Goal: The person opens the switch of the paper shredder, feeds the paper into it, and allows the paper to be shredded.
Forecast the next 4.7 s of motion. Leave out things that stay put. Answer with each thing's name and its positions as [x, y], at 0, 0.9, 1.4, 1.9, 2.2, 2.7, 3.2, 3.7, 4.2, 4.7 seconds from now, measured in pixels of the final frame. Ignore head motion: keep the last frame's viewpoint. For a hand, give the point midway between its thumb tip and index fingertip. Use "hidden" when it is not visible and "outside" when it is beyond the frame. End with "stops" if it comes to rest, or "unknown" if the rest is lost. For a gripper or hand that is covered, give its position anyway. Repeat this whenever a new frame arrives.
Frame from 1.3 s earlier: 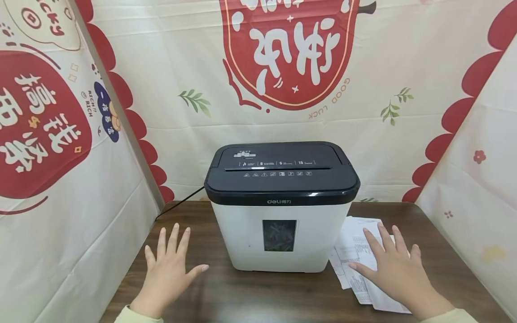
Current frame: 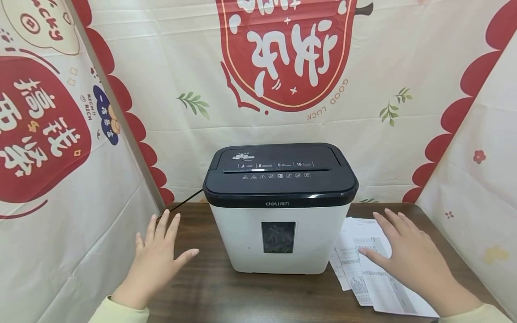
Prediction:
left hand: [197, 231] [195, 200] [204, 184] [208, 167] [212, 161] [225, 155] [233, 153] [240, 152] [243, 153] [244, 154]
right hand: [377, 234] [378, 218] [374, 206] [363, 200] [358, 196] [347, 196] [340, 196] stops

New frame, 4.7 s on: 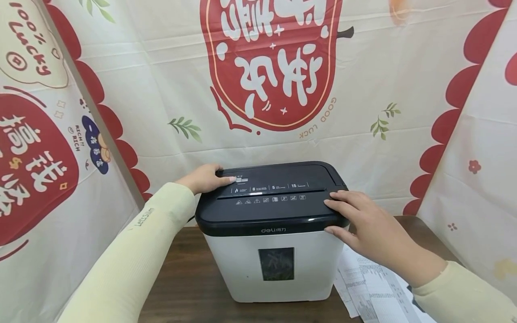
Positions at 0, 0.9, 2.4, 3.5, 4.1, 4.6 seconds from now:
left hand: [237, 175] [236, 177] [237, 172] [202, 180] [190, 196] [187, 209]
right hand: [335, 217] [333, 215] [334, 216] [362, 204] [373, 203] [381, 209]

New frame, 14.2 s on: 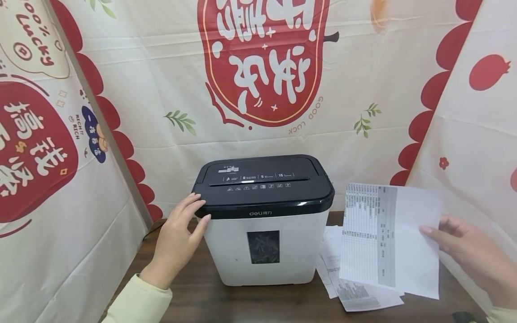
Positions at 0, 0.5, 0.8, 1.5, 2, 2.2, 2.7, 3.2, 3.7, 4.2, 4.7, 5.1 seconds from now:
printed paper sheet with gray stripe: [391, 238] [379, 231] [361, 225] [312, 218] [296, 208] [291, 208] [280, 195] [278, 165] [275, 147] [264, 140] [260, 136] [257, 135]
left hand: [215, 210] [218, 209] [221, 208] [239, 203] [254, 196] [256, 198] [249, 188] [246, 161] [244, 141] [238, 132] [236, 128] [236, 127]
right hand: [428, 231] [419, 221] [397, 213] [345, 198] [329, 188] [324, 186] [315, 174] [314, 150] [311, 133] [298, 125] [292, 125] [288, 125]

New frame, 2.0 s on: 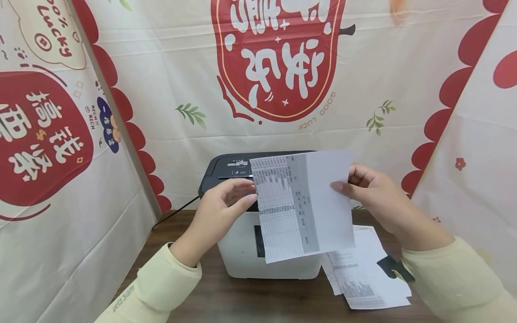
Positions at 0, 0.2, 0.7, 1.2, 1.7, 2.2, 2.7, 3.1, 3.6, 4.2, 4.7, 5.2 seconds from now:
printed paper sheet with gray stripe: [305, 205] [301, 204] [290, 191] [289, 161] [286, 142] [276, 135] [271, 132] [268, 130] [268, 134] [268, 144] [265, 152] [264, 160]
left hand: [264, 191] [266, 193] [259, 183] [257, 156] [256, 136] [250, 126] [248, 122] [247, 122] [246, 125] [245, 137] [243, 146] [244, 155]
right hand: [340, 186] [335, 184] [326, 171] [326, 147] [323, 129] [310, 121] [304, 121] [300, 120] [298, 123] [297, 133] [295, 141] [293, 148]

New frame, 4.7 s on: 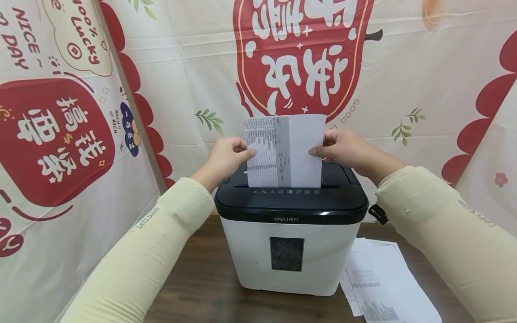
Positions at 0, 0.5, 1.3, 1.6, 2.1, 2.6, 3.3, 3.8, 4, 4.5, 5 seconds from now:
printed paper sheet with gray stripe: [284, 160] [283, 168] [283, 173] [283, 177] [284, 183] hidden hidden hidden hidden hidden hidden
left hand: [262, 153] [262, 162] [261, 168] [262, 173] [263, 175] [258, 176] [246, 178] [241, 185] [240, 189] [234, 200] [231, 209]
right hand: [316, 150] [313, 157] [316, 166] [317, 172] [317, 176] [320, 173] [343, 162] [356, 161] [363, 164] [374, 172] [381, 183]

